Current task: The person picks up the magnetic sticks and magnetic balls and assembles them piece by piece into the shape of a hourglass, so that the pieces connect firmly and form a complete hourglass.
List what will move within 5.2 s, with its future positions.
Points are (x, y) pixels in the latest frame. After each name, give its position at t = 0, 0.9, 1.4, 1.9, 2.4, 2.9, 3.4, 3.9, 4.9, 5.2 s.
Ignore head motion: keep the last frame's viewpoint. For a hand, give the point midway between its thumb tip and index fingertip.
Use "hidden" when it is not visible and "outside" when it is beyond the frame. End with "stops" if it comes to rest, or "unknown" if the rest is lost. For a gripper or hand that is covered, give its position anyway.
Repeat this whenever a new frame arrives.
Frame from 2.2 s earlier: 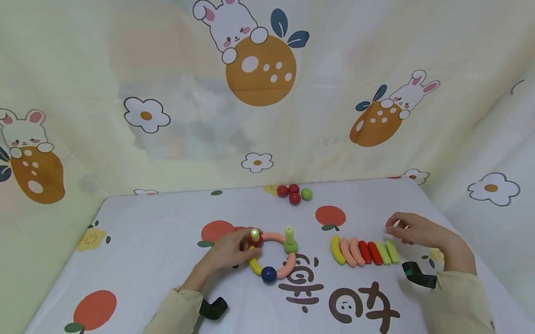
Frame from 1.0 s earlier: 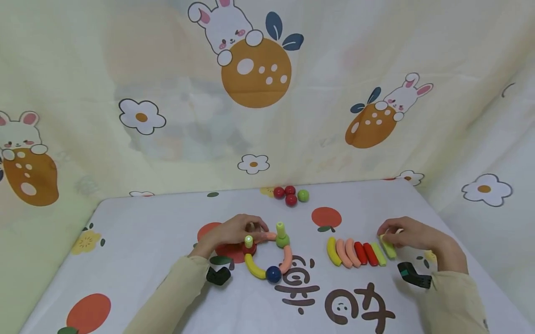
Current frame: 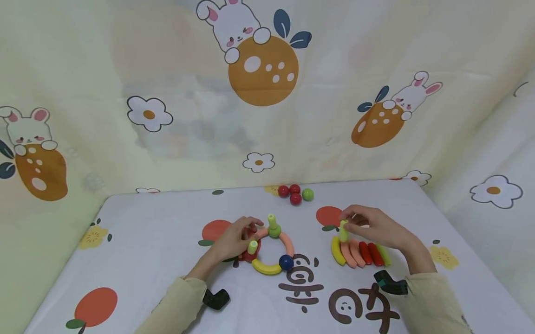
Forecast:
light green magnetic stick: (344, 232) (322, 237) (313, 238) (300, 242) (294, 244) stops
left hand: (271, 229) (269, 232) (268, 231) (272, 251) (269, 252) (266, 236) (281, 222) (285, 223) (275, 223) (272, 229)
right hand: (348, 223) (327, 228) (318, 230) (306, 236) (301, 240) (303, 237) (311, 229) (314, 231) (317, 230) (319, 226)

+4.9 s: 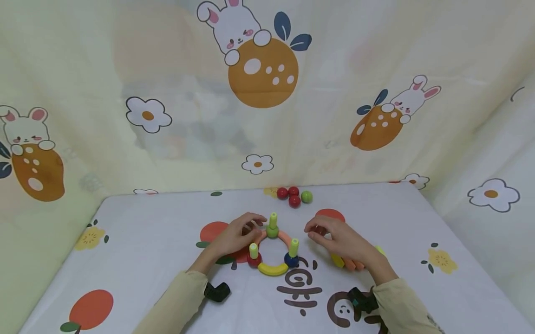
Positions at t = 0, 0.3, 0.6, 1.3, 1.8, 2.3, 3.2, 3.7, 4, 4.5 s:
green magnetic ball: (307, 197) (307, 197) (307, 197) (307, 197) (307, 197) (306, 196) (305, 197) (300, 199) (300, 202) (299, 212)
left hand: (274, 225) (270, 231) (270, 235) (270, 236) (270, 236) (268, 233) stops
right hand: (316, 233) (318, 229) (321, 220) (321, 205) (319, 195) (314, 195) (312, 194) (307, 195) (307, 199) (305, 208)

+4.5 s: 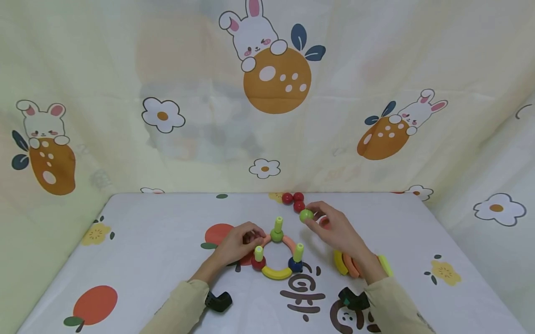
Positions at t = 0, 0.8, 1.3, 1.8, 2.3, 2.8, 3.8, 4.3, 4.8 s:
green magnetic ball: (307, 216) (303, 227) (302, 234) (302, 237) (301, 240) (300, 239) (294, 239) (286, 241) (281, 241)
right hand: (312, 213) (309, 227) (308, 232) (308, 235) (307, 238) (307, 239) (302, 251) (298, 251) (294, 251)

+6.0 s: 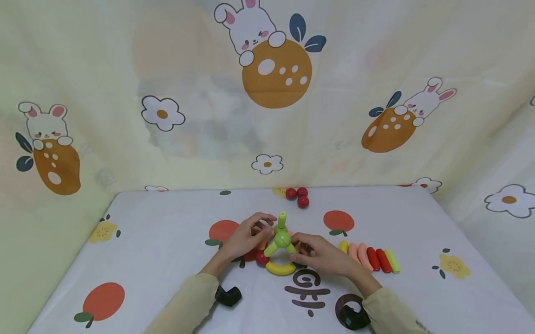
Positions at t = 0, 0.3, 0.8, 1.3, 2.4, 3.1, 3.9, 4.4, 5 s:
light green magnetic stick: (291, 249) (292, 249) (291, 249) (298, 245) (297, 243) (297, 244) (294, 240) stops
left hand: (283, 224) (290, 220) (291, 223) (282, 230) (285, 239) (283, 239) (281, 238) stops
right hand: (296, 251) (297, 251) (297, 251) (301, 246) (301, 244) (322, 231) (362, 233) (373, 241) (384, 245)

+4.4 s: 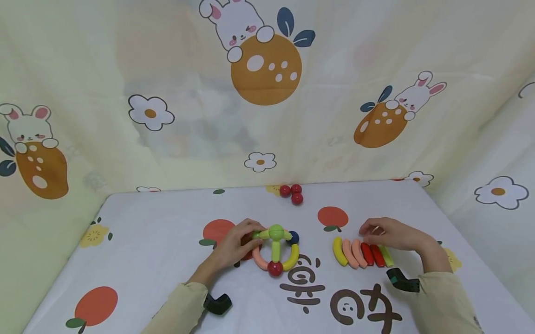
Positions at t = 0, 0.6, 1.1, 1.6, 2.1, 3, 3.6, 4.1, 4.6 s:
light green magnetic stick: (387, 256) (387, 256) (386, 255) (386, 255) (384, 246) (357, 211) (335, 206) (322, 209) (305, 212)
right hand: (366, 237) (377, 239) (383, 245) (383, 247) (387, 238) (364, 206) (346, 202) (332, 205) (317, 207)

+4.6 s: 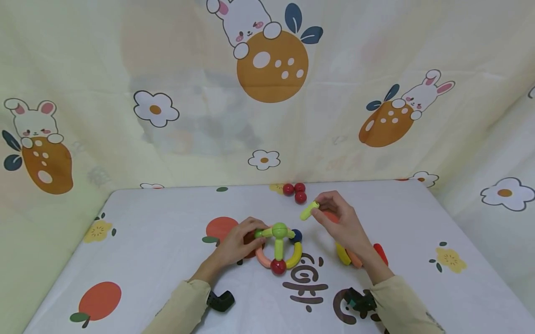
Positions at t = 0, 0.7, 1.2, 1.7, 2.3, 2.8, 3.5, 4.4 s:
light green magnetic stick: (309, 211) (293, 213) (289, 216) (289, 215) (284, 216) (283, 216) (277, 216) (272, 216)
red magnetic stick: (380, 252) (380, 252) (380, 252) (380, 252) (380, 252) (380, 257) (382, 254) (364, 220)
right hand: (322, 206) (305, 209) (301, 210) (322, 213) (377, 232) (381, 248) (382, 246) (368, 214)

